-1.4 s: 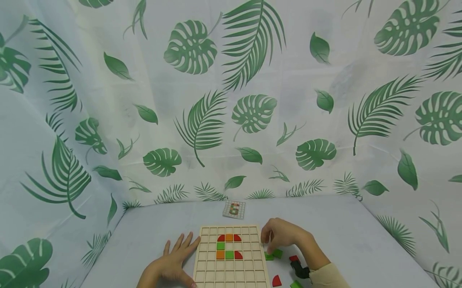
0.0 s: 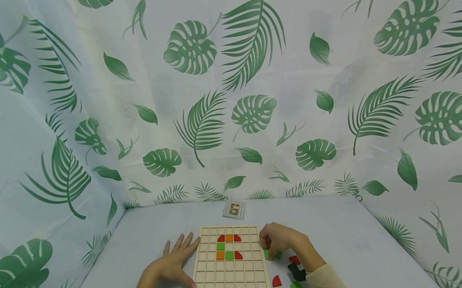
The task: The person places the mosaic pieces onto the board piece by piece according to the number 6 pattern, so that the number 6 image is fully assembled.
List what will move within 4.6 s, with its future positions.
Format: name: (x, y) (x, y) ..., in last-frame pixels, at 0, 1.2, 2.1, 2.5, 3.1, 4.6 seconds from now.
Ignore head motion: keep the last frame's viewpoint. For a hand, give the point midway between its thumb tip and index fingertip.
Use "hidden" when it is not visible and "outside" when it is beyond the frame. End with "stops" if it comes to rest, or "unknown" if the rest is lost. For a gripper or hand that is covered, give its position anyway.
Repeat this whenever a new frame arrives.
green square mosaic tile: (268, 254) (254, 238) (236, 241) (233, 243) (226, 250) (221, 264)
right hand: (275, 253) (257, 238) (242, 240) (239, 242) (232, 247) (228, 264)

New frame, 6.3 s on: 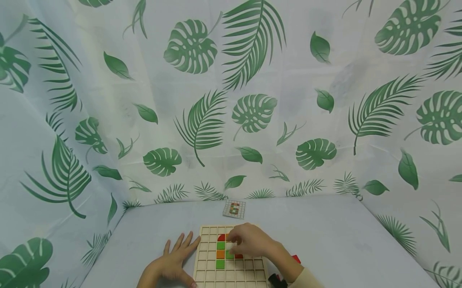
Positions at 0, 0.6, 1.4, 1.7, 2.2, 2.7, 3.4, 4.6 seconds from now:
green square mosaic tile: (277, 253) (277, 253) (277, 253) (277, 253) (277, 253) (277, 253) (277, 252) (262, 238)
right hand: (236, 247) (247, 238) (262, 234) (267, 236) (273, 240) (279, 245) (283, 253) (268, 238)

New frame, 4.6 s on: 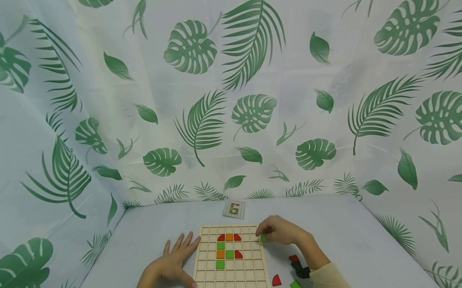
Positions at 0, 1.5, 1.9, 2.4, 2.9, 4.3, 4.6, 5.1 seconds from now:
green square mosaic tile: (262, 238) (241, 245) (239, 253) (239, 262) stops
right hand: (268, 238) (247, 243) (246, 251) (245, 259) (246, 263) (269, 235) (280, 232) (298, 251)

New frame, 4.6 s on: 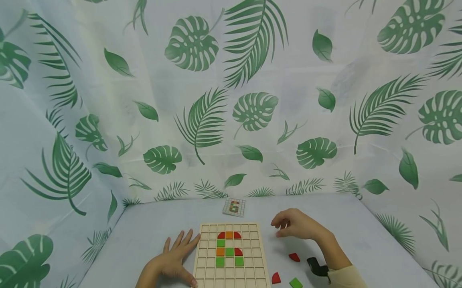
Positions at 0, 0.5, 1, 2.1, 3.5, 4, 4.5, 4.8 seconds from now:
red quarter-circle mosaic tile: (294, 257) (294, 257) (293, 256) (278, 241) (235, 236) (225, 248) (220, 266) (220, 270)
right hand: (280, 231) (298, 250) (300, 255) (284, 243) (240, 235) (230, 245) (226, 261) (225, 265)

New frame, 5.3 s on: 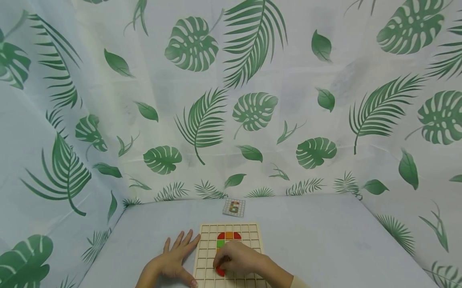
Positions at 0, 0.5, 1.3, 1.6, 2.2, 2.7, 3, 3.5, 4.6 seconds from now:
right hand: (224, 267) (225, 270) (224, 272) (227, 271) (229, 262) (249, 239) (257, 236) (270, 239) (301, 282)

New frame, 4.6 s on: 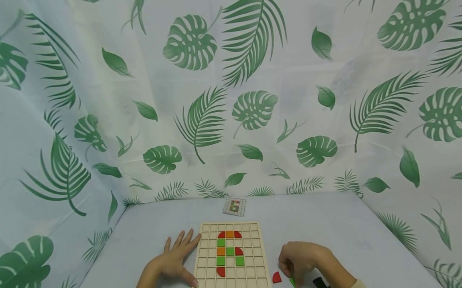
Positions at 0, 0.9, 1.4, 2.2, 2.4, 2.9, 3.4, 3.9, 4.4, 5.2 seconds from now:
green square mosaic tile: (294, 281) (285, 262) (278, 240) (260, 231) (256, 227) (245, 226) (240, 229) (235, 242) (231, 251) (229, 267)
right hand: (302, 281) (291, 262) (283, 243) (265, 231) (260, 229) (250, 229) (245, 229) (241, 240) (238, 250) (235, 263)

